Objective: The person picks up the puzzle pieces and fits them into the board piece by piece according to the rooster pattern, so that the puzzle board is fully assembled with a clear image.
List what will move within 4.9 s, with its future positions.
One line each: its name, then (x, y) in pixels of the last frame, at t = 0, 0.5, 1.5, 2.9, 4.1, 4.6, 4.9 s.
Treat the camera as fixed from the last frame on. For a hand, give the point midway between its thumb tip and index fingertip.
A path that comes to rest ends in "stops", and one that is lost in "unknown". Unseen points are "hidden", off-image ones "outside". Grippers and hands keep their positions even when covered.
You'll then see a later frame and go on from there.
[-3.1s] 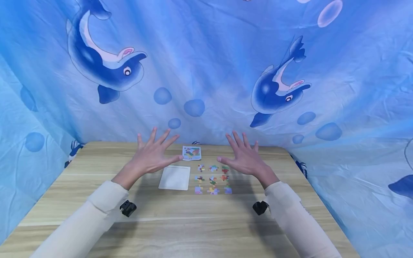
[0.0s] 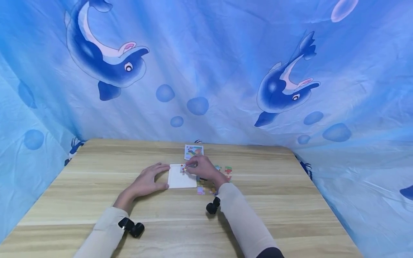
rooster head corner puzzle piece: (183, 169) (175, 169) stops
green and yellow edge puzzle piece: hidden hidden hidden (201, 178) (190, 175) (177, 175) (175, 175)
right hand: (181, 169) (174, 170) (184, 168) (199, 182) (188, 177) (176, 175) (173, 176)

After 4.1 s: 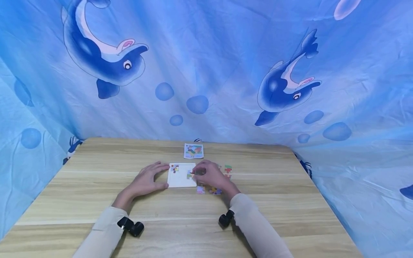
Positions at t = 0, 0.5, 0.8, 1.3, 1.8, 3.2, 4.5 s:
green and yellow edge puzzle piece: (190, 174) (177, 174) stops
right hand: (188, 176) (176, 175) (173, 175) (172, 176) (171, 175) (173, 175) (199, 192)

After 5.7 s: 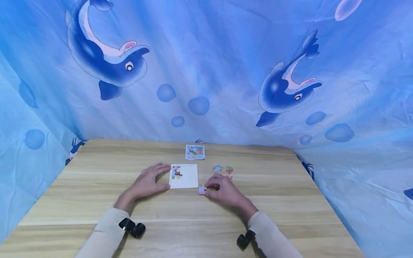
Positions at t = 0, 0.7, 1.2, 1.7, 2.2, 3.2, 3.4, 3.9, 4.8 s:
lilac corner puzzle piece: (202, 191) (192, 182) (179, 181) (175, 182) stops
right hand: (201, 193) (190, 184) (176, 182) (173, 183) (172, 183) (192, 171) (205, 167) (215, 168) (215, 169)

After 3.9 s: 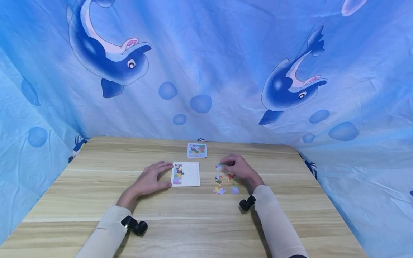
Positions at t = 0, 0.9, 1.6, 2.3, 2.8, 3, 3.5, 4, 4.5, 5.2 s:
light blue edge puzzle piece: (219, 167) (218, 167) (216, 167) (199, 166) (187, 167) stops
right hand: (217, 167) (217, 168) (215, 168) (197, 167) (186, 168) (185, 168) (183, 168) (183, 167) (180, 168) (190, 168)

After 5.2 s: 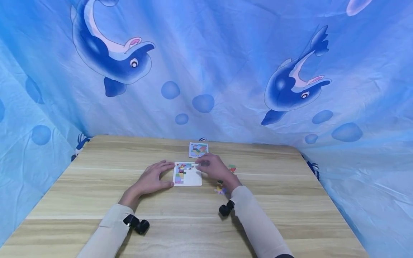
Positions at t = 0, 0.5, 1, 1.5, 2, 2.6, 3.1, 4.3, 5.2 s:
green and red rooster body puzzle piece: (220, 179) (220, 179) (221, 180) (220, 180) (222, 180) (213, 175) (196, 170) (187, 173) (186, 173)
right hand: (192, 167) (219, 175) (221, 181) (219, 182) (221, 182) (211, 176) (194, 171) (186, 174) (184, 174)

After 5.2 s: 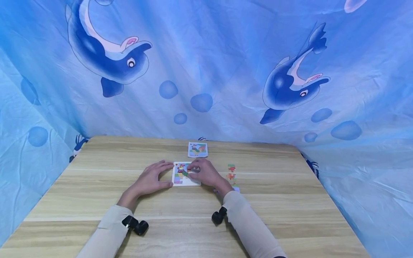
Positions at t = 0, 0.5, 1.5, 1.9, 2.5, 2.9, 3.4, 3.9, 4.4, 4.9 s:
yellow and lilac edge puzzle piece: (219, 190) (219, 190) (219, 190) (219, 190) (219, 190) (219, 190) (219, 190) (213, 185) (198, 181) (188, 180)
right hand: (183, 174) (182, 174) (183, 174) (200, 175) (219, 191) (219, 192) (219, 193) (213, 188) (197, 183) (187, 181)

